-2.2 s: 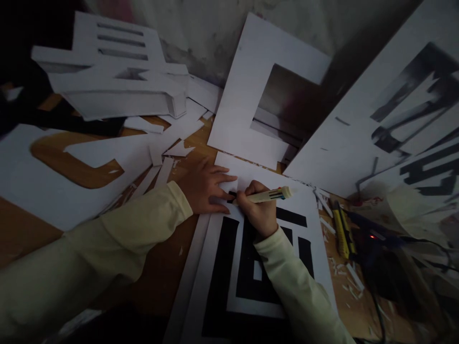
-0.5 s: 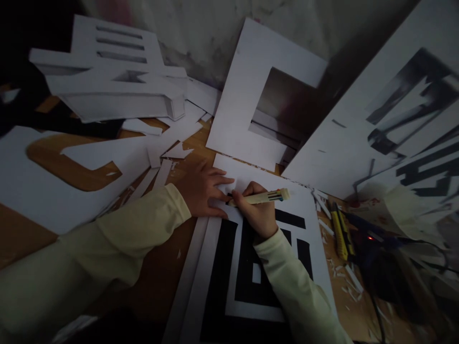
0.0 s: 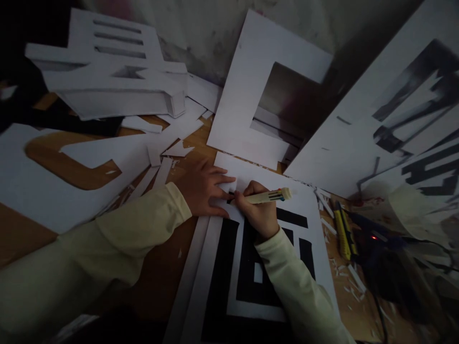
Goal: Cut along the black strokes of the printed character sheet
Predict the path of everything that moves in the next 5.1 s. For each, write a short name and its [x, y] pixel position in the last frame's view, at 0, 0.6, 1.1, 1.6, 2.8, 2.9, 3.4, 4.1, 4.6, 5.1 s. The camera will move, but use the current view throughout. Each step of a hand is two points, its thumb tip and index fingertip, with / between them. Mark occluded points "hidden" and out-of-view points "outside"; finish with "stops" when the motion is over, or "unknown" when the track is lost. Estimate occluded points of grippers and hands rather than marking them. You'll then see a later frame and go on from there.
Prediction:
cream multicolor pen: [263, 197] [266, 197] [268, 196] [270, 198] [271, 198] [271, 199] [270, 198] [274, 198] stops
right hand: [236, 192]/[248, 202] [240, 193]/[251, 201] [243, 194]/[253, 202] [241, 192]/[254, 203] [246, 196]/[257, 203] [247, 196]/[257, 204] [244, 195]/[255, 204] [247, 195]/[259, 205] [245, 193]/[258, 205] [248, 197]/[260, 205]

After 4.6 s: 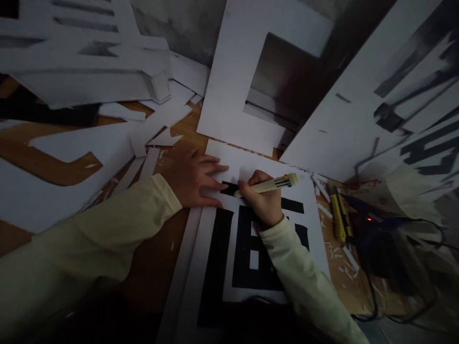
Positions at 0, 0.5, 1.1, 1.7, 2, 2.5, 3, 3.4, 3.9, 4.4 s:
cream multicolor pen: [268, 185] [269, 186] [273, 189] [274, 191] [276, 190] [277, 191] [279, 190] [274, 190] [277, 190] [279, 191]
right hand: [239, 181]/[252, 193] [242, 185]/[255, 193] [244, 185]/[256, 195] [247, 187]/[259, 196] [246, 186]/[259, 196] [248, 188]/[261, 196] [250, 187]/[263, 196] [245, 185]/[258, 195] [249, 187]/[262, 196] [251, 188]/[264, 197]

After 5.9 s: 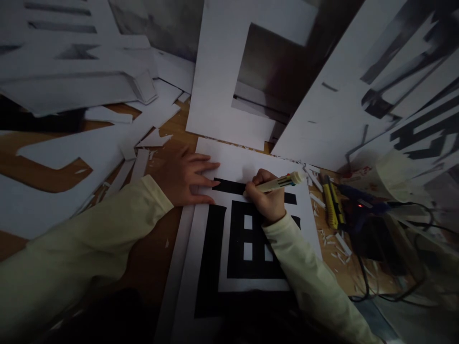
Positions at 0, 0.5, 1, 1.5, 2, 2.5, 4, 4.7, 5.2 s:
cream multicolor pen: [275, 183] [272, 184] [275, 186] [278, 187] [280, 187] [276, 187] [284, 188] stops
right hand: [247, 184]/[260, 191] [244, 182]/[257, 191] [247, 183]/[259, 192] [250, 185]/[263, 192] [251, 184]/[265, 193] [247, 184]/[261, 193] [256, 187]/[268, 193] stops

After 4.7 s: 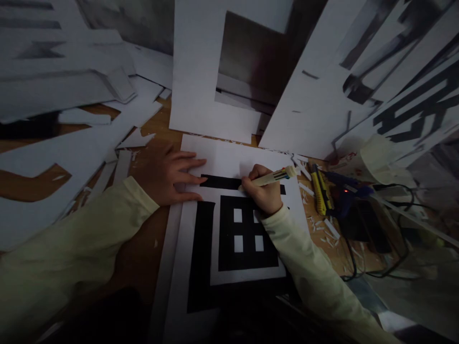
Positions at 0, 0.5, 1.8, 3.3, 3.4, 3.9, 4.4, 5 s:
cream multicolor pen: [270, 179] [272, 178] [275, 179] [277, 178] stops
right hand: [243, 179]/[255, 185] [246, 180]/[258, 185] [247, 178]/[260, 185] [251, 179]/[263, 186] stops

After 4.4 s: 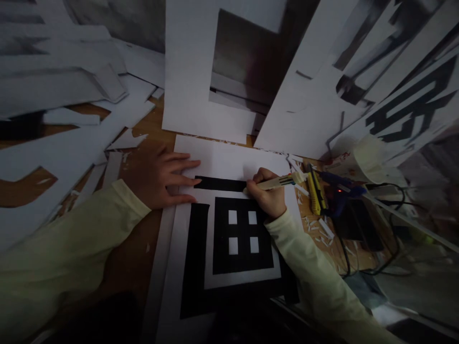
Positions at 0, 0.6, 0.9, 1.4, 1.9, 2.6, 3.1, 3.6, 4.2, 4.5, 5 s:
cream multicolor pen: [274, 183] [273, 181] [275, 182] [277, 181] [274, 181] [275, 181] [276, 181] [285, 179] [288, 178] [280, 179] [279, 179]
left hand: [192, 196]/[196, 185] [192, 196]/[196, 184] [192, 196]/[197, 184] [192, 195]/[197, 185] [192, 196]/[197, 184] [194, 198]/[197, 185] [193, 197]/[197, 184] [193, 192]/[199, 184] [249, 163]/[252, 161] [247, 171]/[253, 168] [250, 175]/[247, 170]
right hand: [248, 182]/[261, 189] [246, 180]/[258, 188] [248, 182]/[259, 188] [250, 184]/[261, 187] [246, 180]/[258, 188] [249, 182]/[260, 188] [252, 182]/[262, 188] [261, 177]/[270, 184] [267, 177]/[274, 184] [257, 177]/[267, 184] [252, 175]/[263, 184]

